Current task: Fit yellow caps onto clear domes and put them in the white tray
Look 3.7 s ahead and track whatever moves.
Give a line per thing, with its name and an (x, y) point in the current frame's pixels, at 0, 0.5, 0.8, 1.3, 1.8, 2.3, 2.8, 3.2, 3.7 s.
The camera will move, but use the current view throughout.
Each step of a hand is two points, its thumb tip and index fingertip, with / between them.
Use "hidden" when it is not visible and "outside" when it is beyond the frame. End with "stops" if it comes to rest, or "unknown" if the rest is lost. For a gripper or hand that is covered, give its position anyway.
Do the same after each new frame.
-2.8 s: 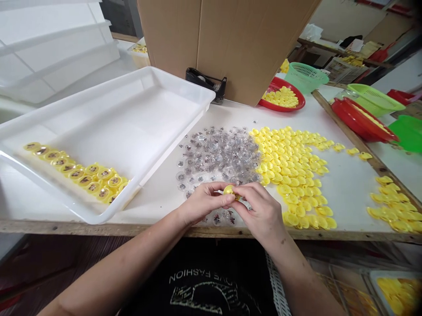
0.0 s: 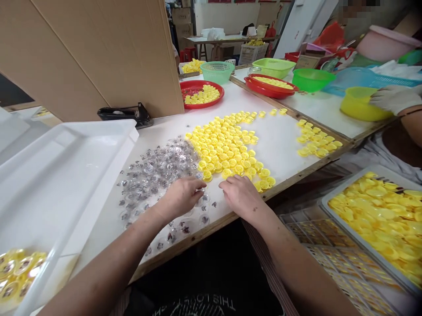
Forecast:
yellow plastic cap: hidden hidden (241, 199) (231, 197) (192, 209) (174, 212) (164, 212) stops
clear printed dome: hidden hidden (247, 184) (242, 189) (202, 200) (183, 209) (175, 210) stops
left hand: (201, 192)/(206, 189) (195, 188)/(199, 187) (224, 202)/(226, 192) (230, 202)/(231, 199) (202, 216)/(199, 205) (186, 221)/(185, 204) (170, 210)/(178, 200) (167, 211)/(173, 201) (167, 213)/(173, 202)
right hand: (227, 189)/(224, 193) (209, 208)/(207, 203) (246, 188)/(240, 180) (246, 185)/(245, 185) (198, 204)/(199, 199) (184, 215)/(180, 209) (179, 214)/(172, 205) (176, 214)/(168, 207) (180, 211)/(168, 206)

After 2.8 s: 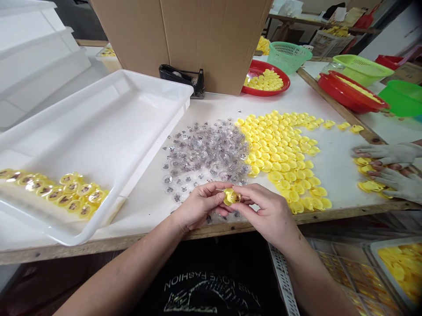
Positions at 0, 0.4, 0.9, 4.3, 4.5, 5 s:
yellow plastic cap: hidden hidden hidden (289, 204) (285, 204) (268, 201)
left hand: (229, 196)/(232, 187) (225, 195)/(228, 187) (227, 198)/(228, 187) (174, 181)/(180, 173) (209, 195)/(213, 190) (227, 201)/(231, 201)
right hand: (235, 202)/(231, 191) (234, 202)/(230, 192) (238, 200)/(230, 191) (289, 206)/(293, 206) (285, 207)/(287, 204) (274, 203)/(273, 209)

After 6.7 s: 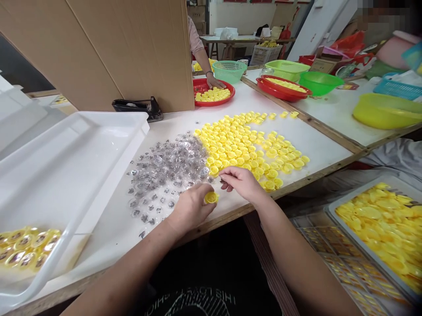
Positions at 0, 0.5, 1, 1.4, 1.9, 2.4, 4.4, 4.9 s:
yellow plastic cap: (211, 198) (193, 203) (187, 205) (185, 203) (182, 201) (182, 201) outside hidden
clear printed dome: (222, 180) (196, 198) (188, 205) (186, 204) (182, 203) (183, 202) outside hidden
left hand: (213, 202)/(213, 196) (200, 213)/(202, 197) (186, 200)/(186, 198) (184, 201)/(187, 196) (180, 199)/(187, 191) (181, 203)/(182, 197) outside (1, 228)/(5, 236)
right hand: (221, 178)/(218, 179) (197, 201)/(195, 194) (191, 203)/(187, 201) (191, 205)/(188, 202) (186, 206)/(180, 197) (189, 206)/(183, 199) unknown

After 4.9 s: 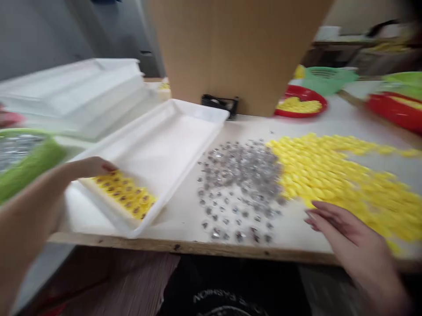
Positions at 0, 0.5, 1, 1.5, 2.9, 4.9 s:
yellow plastic cap: hidden (351, 236) (324, 232) (247, 202) (254, 212) (110, 158)
clear printed dome: hidden hidden hidden hidden (257, 213) (109, 157)
left hand: (122, 173)/(120, 179) (212, 197)/(216, 187) (254, 221)/(256, 218) (243, 198)/(249, 194) (256, 219)/(253, 207) (116, 157)/(115, 154)
right hand: (309, 216)/(309, 207) (342, 235)/(352, 231) (331, 238)/(328, 229) (287, 216)/(280, 209) (258, 219)/(256, 210) unknown

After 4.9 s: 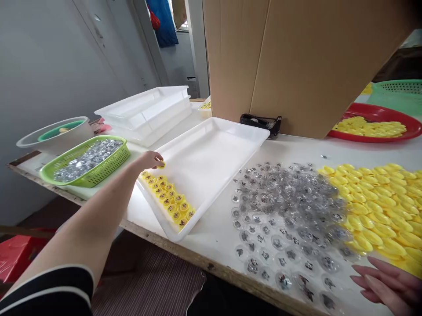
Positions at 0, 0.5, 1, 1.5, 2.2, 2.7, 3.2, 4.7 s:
yellow plastic cap: hidden hidden outside (330, 280) (289, 240) (297, 250) (298, 253) (297, 249)
clear printed dome: hidden hidden hidden hidden (333, 262) (305, 250) stops
left hand: (165, 165)/(164, 162) (164, 167)/(166, 167) (281, 235)/(287, 228) (323, 259)/(328, 270) (285, 235)/(290, 231) (292, 244)/(295, 238) (294, 246)/(299, 246) (297, 253)/(296, 238)

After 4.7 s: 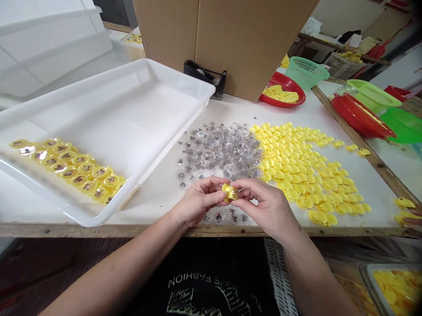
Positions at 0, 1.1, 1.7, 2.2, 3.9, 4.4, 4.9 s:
yellow plastic cap: (229, 191) (232, 193) (230, 192) (228, 193) (39, 135) hidden hidden
clear printed dome: (232, 192) (235, 193) (233, 193) (229, 196) (39, 135) hidden hidden
left hand: (228, 194)/(229, 183) (230, 195)/(231, 184) (231, 199)/(232, 184) (235, 198)/(232, 191) (47, 130)/(46, 130) unknown

